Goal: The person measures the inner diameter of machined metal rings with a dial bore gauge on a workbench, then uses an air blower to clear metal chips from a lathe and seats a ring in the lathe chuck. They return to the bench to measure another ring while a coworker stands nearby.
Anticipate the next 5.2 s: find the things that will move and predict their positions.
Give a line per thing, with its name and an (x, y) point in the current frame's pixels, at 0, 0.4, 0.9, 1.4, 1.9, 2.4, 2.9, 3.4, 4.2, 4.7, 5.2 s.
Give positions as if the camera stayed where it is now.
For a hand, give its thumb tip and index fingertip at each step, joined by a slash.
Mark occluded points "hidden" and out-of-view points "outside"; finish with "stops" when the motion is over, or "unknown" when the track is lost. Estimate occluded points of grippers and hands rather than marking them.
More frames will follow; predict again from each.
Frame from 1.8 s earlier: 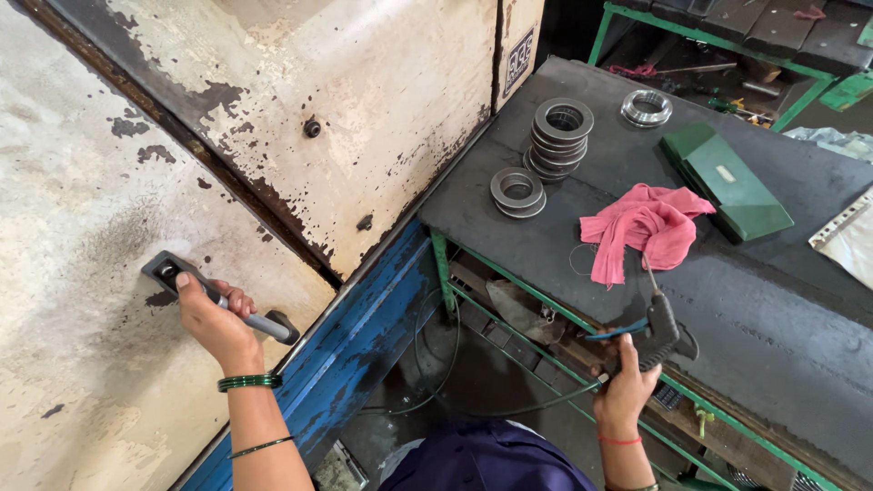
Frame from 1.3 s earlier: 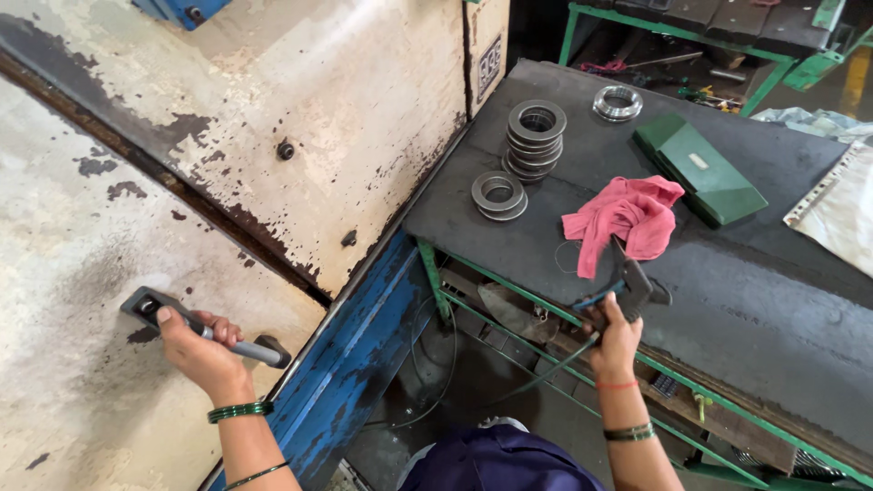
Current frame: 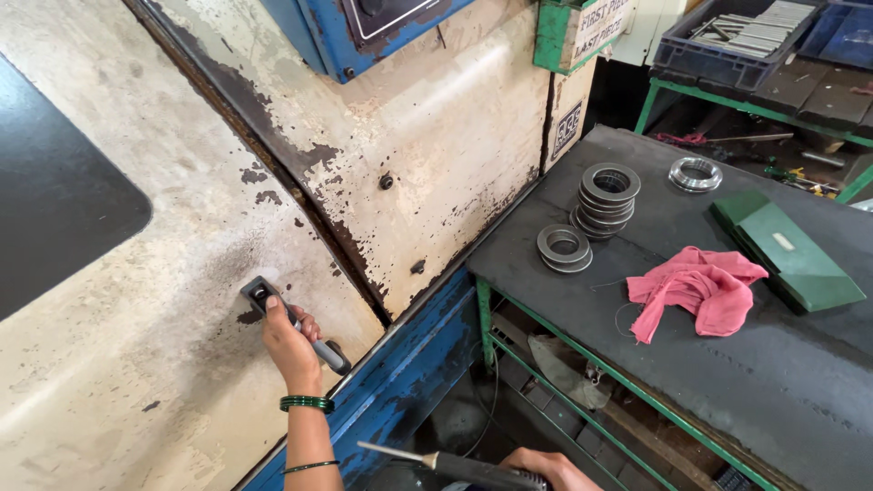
black air blow gun: (471, 471) (515, 430) (485, 460) (472, 468) (462, 468) (453, 461) (451, 452) (450, 449) (465, 443) (507, 461) (415, 422)
cream sliding lathe door with window: (143, 259) (143, 259) (143, 259) (143, 259) (143, 259) (143, 259) (143, 259) (143, 259) (147, 262) (127, 282) outside
left hand: (269, 300)/(296, 317) (270, 300)/(296, 315) (270, 300)/(295, 316) (272, 299)/(296, 316) (274, 299)/(297, 314) (276, 298)/(298, 311) (277, 297)/(302, 312) (277, 297)/(301, 312) (279, 296)/(302, 310) (285, 284)/(305, 297) (80, 475)/(124, 480)
right hand: (510, 487)/(501, 473) (526, 469)/(528, 447) outside/(508, 467) outside/(498, 475) outside/(487, 471) outside/(472, 469) (474, 486)/(467, 459) (472, 486)/(467, 457) (481, 482)/(479, 454) outside/(513, 490) (413, 472)/(421, 448)

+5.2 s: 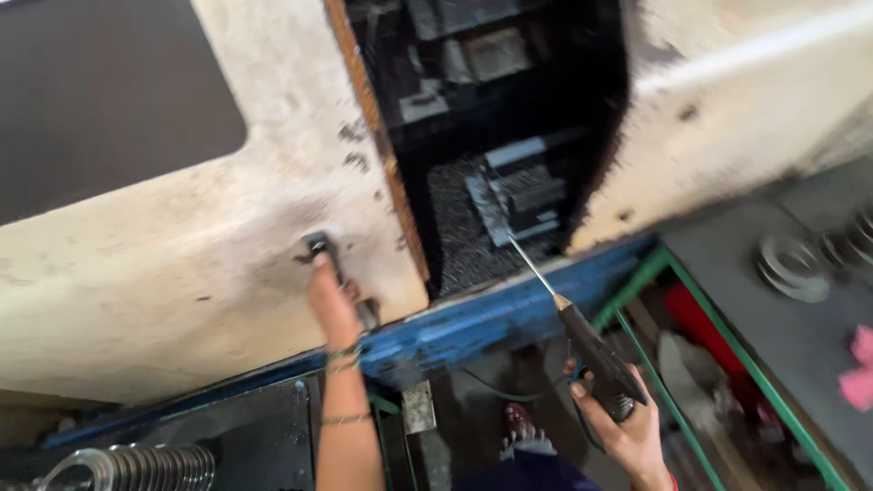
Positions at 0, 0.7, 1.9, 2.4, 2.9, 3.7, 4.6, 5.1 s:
black air blow gun: (593, 352) (493, 231) (434, 182) (419, 129) (400, 120) (427, 152) (760, 362) outside
cream sliding lathe door with window: (205, 198) (18, 258) stops
shiny machined metal ring: hidden (336, 98) (370, 256) (246, 399) (225, 376) (220, 384) hidden hidden
left hand: (318, 258)/(338, 277) (318, 228)/(305, 219) (351, 243)/(350, 248) (203, 347)/(187, 379) (178, 313)/(150, 350) (174, 320)/(144, 359) unknown
right hand: (575, 389)/(590, 375) (495, 240)/(499, 231) (431, 189)/(440, 182) (419, 160)/(426, 150) (403, 148)/(410, 140) (432, 171)/(437, 159) (729, 342)/(741, 331) (840, 311)/outside

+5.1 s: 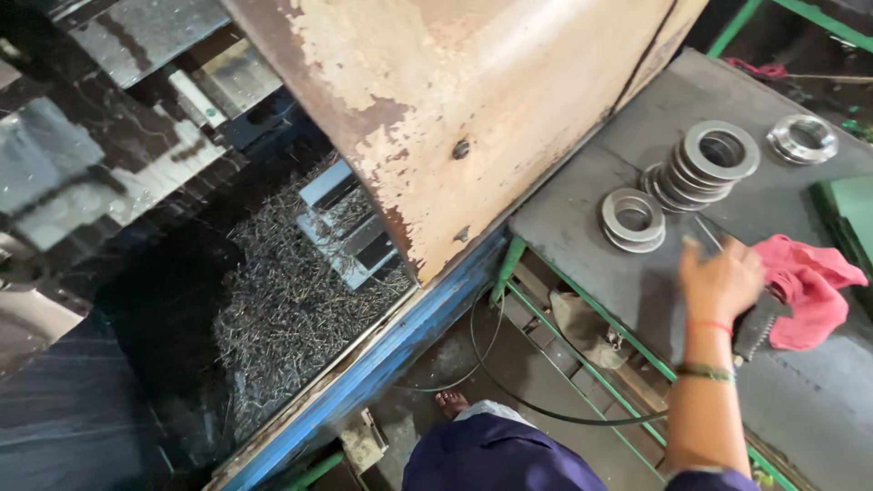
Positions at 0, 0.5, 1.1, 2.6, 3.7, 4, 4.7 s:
cream sliding lathe door with window: outside outside outside outside outside (69, 303) (79, 421)
shiny machined metal ring: hidden hidden outside outside (285, 463) (373, 383) (366, 367)
dull grey metal ring blank: (632, 215) (617, 221) (158, 283) (14, 233) hidden hidden hidden
right hand: (685, 243)/(731, 245) (599, 201)/(619, 209) (181, 241)/(153, 259) (14, 212)/(8, 191) unknown

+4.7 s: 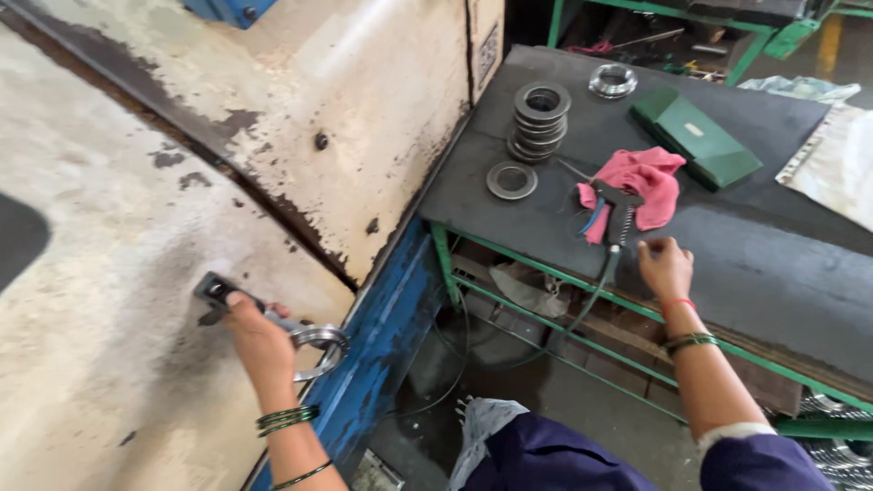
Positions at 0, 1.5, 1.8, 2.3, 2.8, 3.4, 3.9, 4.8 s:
black air blow gun: (617, 205) (570, 259) (533, 339) (535, 331) (552, 346) (641, 188) hidden hidden
shiny machined metal ring: (315, 352) (370, 344) (368, 357) (369, 368) (390, 356) outside outside outside
left hand: (231, 294)/(263, 307) (352, 330)/(357, 331) (336, 358)/(353, 354) (332, 375)/(344, 354) (348, 367)/(366, 340) (375, 488)/(377, 475) outside outside
right hand: (634, 235)/(648, 236) (589, 294)/(565, 276) (548, 357)/(533, 330) (551, 350)/(532, 324) (571, 361)/(548, 332) (625, 205)/(628, 192) (484, 285)/(479, 272) outside

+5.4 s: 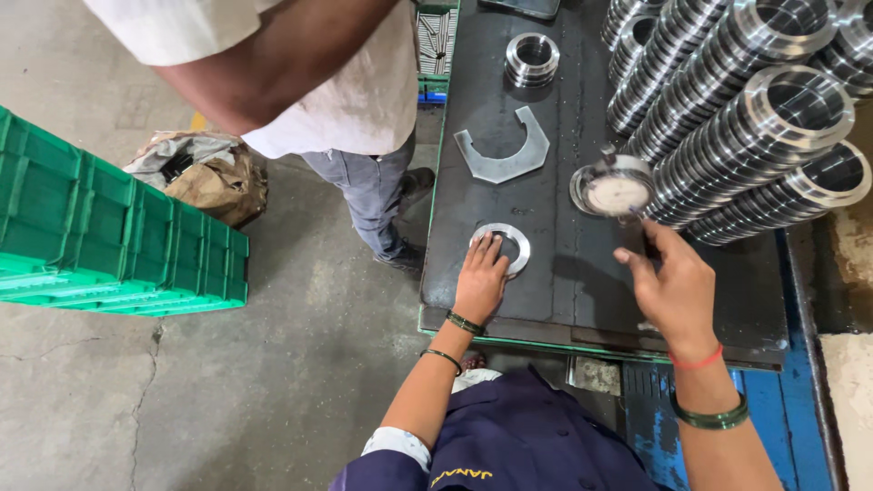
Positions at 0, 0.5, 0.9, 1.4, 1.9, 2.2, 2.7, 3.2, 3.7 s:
dial bore gauge: (628, 218) (601, 244) (561, 233) (544, 239) (538, 229) (539, 211) (537, 198) (538, 200) (548, 211)
left hand: (511, 275)/(505, 257) (506, 282)/(474, 233) (505, 277)/(475, 226) (506, 276)/(501, 231) stops
right hand: (623, 253)/(641, 227) (579, 258)/(582, 240) (535, 241)/(539, 227) (527, 245)/(532, 234) (521, 238)/(533, 220) (523, 222)/(532, 206) (522, 213)/(530, 190) (521, 216)/(530, 194) (532, 223)/(540, 204)

